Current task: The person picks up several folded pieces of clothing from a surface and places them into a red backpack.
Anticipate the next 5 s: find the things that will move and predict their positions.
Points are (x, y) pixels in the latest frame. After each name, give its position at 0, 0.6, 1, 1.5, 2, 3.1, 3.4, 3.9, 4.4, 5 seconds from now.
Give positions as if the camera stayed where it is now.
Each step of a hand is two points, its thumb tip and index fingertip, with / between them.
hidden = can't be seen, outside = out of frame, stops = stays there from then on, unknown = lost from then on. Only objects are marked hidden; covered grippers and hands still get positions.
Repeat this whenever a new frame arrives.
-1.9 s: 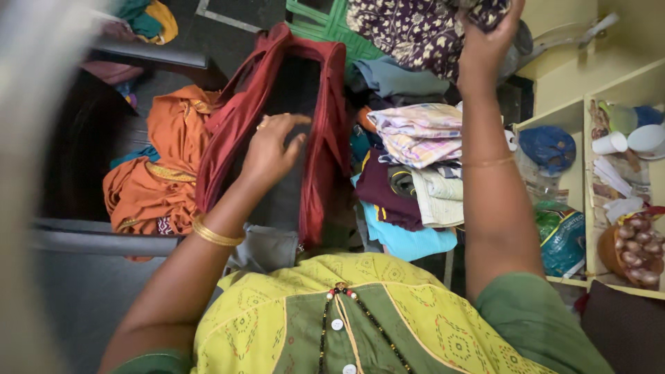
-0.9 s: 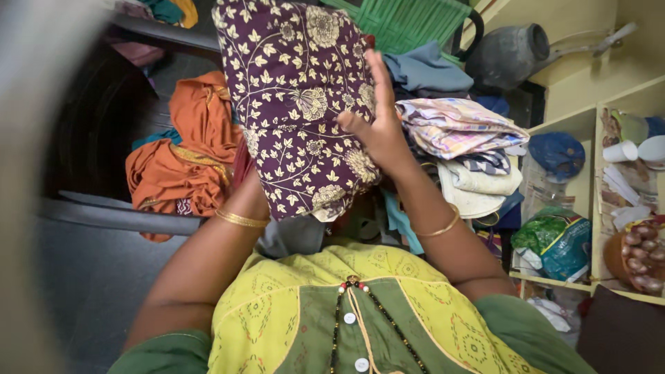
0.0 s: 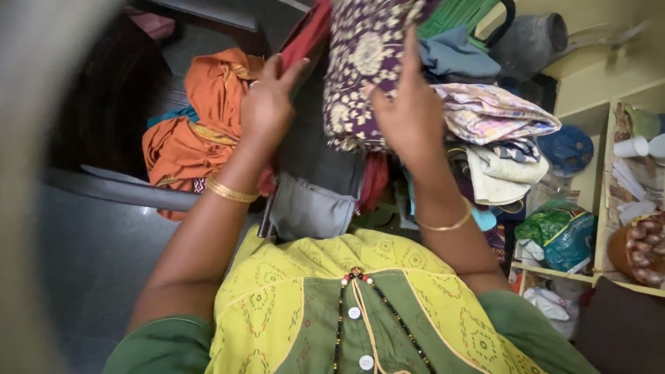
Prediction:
purple floral folded garment: (369, 68) (310, 58) (307, 79) (308, 53) (241, 33) stops
pink and white plaid garment: (494, 112) (494, 112) (494, 112) (494, 112) (494, 112) (420, 87) (421, 87) (434, 75) (457, 41) (409, 11)
red bag: (317, 125) (289, 93) (266, 69) (254, 38) (295, 80) (286, 89) (217, 73) stops
left hand: (282, 99)/(301, 60) (258, 80)/(272, 51) (250, 85)/(266, 55) (257, 85)/(270, 66) (263, 91)/(272, 77) (313, 124)/(314, 120) (323, 128)/(319, 120) (324, 130)/(323, 121) (313, 123)/(314, 111) (295, 129)/(292, 117)
right hand: (371, 88)/(420, 29) (321, 80)/(352, 76) (312, 99)/(337, 97) (293, 90)/(302, 87) (300, 66)/(311, 42) (409, 104)/(427, 51) (394, 128)/(406, 67) (444, 97)/(429, 73) (463, 72)/(443, 47) (439, 40)/(421, 10)

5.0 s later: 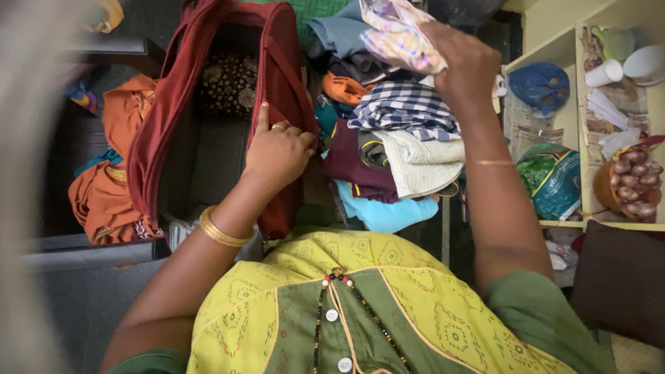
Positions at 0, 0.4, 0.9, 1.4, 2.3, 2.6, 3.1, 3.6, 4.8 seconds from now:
pink and white plaid garment: (403, 34) (377, 9) (296, 56) stops
navy and white checked garment: (405, 109) (405, 109) (405, 109) (404, 101) (392, 28) (389, 13) (300, 32) stops
off-white folded cloth: (421, 162) (421, 162) (421, 162) (421, 162) (421, 162) (421, 162) (423, 133) (422, 114) (341, 37)
left hand: (310, 151)/(306, 139) (303, 156)/(299, 145) (318, 150)/(314, 139) (330, 151)/(327, 137) (333, 158)/(333, 143) (334, 157)/(334, 144) (336, 147)/(336, 129) (335, 150)/(336, 129) (324, 161)/(325, 140)
right hand: (444, 49)/(423, 23) (386, 19)/outside (412, 106)/(408, 59) (411, 126)/(412, 94) outside/(468, 3) (402, 43)/outside (399, 193)/(395, 114) (417, 149)/(388, 123) (349, 57)/(358, 14)

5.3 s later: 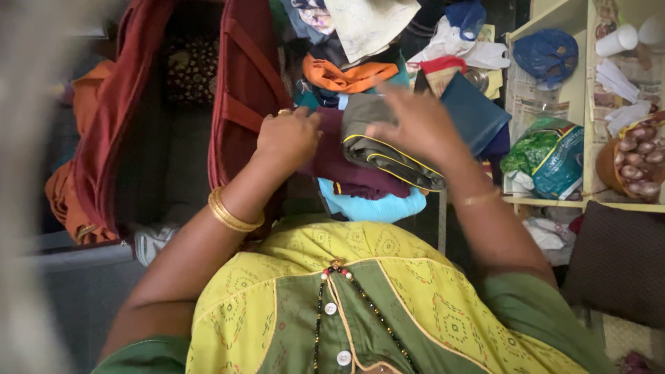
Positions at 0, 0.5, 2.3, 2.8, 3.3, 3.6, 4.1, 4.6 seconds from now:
olive garment with yellow piping: (384, 140) (398, 136) hidden hidden hidden hidden hidden hidden
left hand: (320, 135)/(314, 123) (333, 140)/(330, 119) (301, 159)/(296, 138) (300, 159)/(293, 137) (301, 147)/(297, 128) (314, 148)/(310, 129) (326, 168)/(327, 136) (342, 198)/(347, 174)
right hand: (369, 138)/(377, 77) (380, 169)/(369, 118) unknown

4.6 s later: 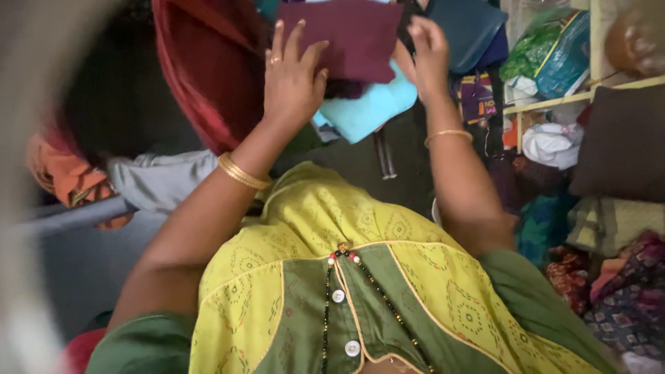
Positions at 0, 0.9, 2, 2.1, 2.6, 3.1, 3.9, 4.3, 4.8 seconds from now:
maroon garment with yellow stripe: (341, 42) (302, 93) (277, 164) stops
teal floral folded garment: outside outside outside outside outside (269, 90) (338, 43) (400, 12) outside
turquoise folded cloth: (366, 108) (335, 161) (348, 197) stops
left hand: (320, 76)/(319, 43) (329, 122)/(317, 85) (304, 70)/(303, 65) (301, 64)/(305, 54) (303, 104)/(311, 42) (270, 58)/(292, 18) (273, 60)/(303, 31) (283, 94)/(304, 39) outside
right hand: (400, 40)/(400, 32) (372, 116)/(362, 120) (337, 54)/(333, 61) (329, 64)/(327, 75) (299, 93)/(311, 76) (312, 81)/(321, 64) (388, 16)/outside outside outside

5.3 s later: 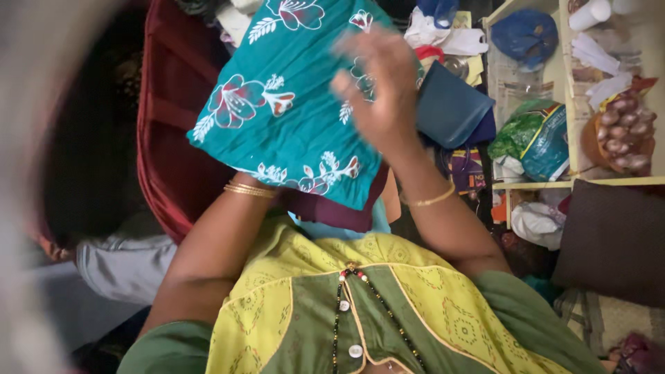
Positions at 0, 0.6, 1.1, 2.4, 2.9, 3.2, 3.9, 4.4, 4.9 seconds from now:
teal floral folded garment: (301, 104) (294, 132) (289, 148) (270, 80) (285, 125) (292, 133) (294, 125) (199, 139) (199, 139)
red bag: (171, 119) (171, 119) (171, 119) (290, 133) (283, 122) (281, 123) (282, 115) (290, 113) (214, 105)
left hand: (291, 90)/(313, 81) (279, 96)/(301, 82) (290, 103)/(308, 93) (239, 102)/(243, 69) (242, 108)/(242, 67) (244, 110)/(245, 70) (244, 106)/(257, 71) (275, 117)/(286, 83) (309, 101)/(323, 81)
right hand: (329, 90)/(342, 46) (382, 62)/(373, 13) (397, 95)/(370, 71) (299, 123)/(299, 84) (299, 167)/(285, 165) (304, 179)/(298, 180) (283, 175)/(278, 168) (297, 173)/(293, 164) (331, 142)/(321, 141)

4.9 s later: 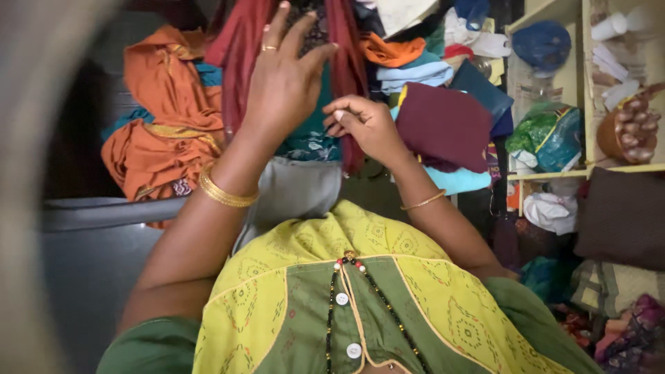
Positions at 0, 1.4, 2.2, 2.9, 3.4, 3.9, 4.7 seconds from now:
maroon garment with yellow stripe: (445, 127) (445, 127) (410, 78) (362, 77) (319, 83) (258, 90) (179, 108)
red bag: (291, 88) (291, 88) (291, 88) (291, 88) (291, 88) (245, 142) (257, 116)
left hand: (314, 67)/(330, 42) (352, 112)/(360, 86) (324, 66)/(324, 32) (326, 71)/(323, 48) (287, 73)/(269, 36) (204, 97)/(203, 80) (182, 80)/(176, 53)
right hand: (339, 113)/(328, 111) (373, 166)/(360, 122) (410, 118)/(417, 77) (442, 76)/(410, 69) (391, 112)/(379, 65) (353, 36)/outside (264, 137)/(253, 122)

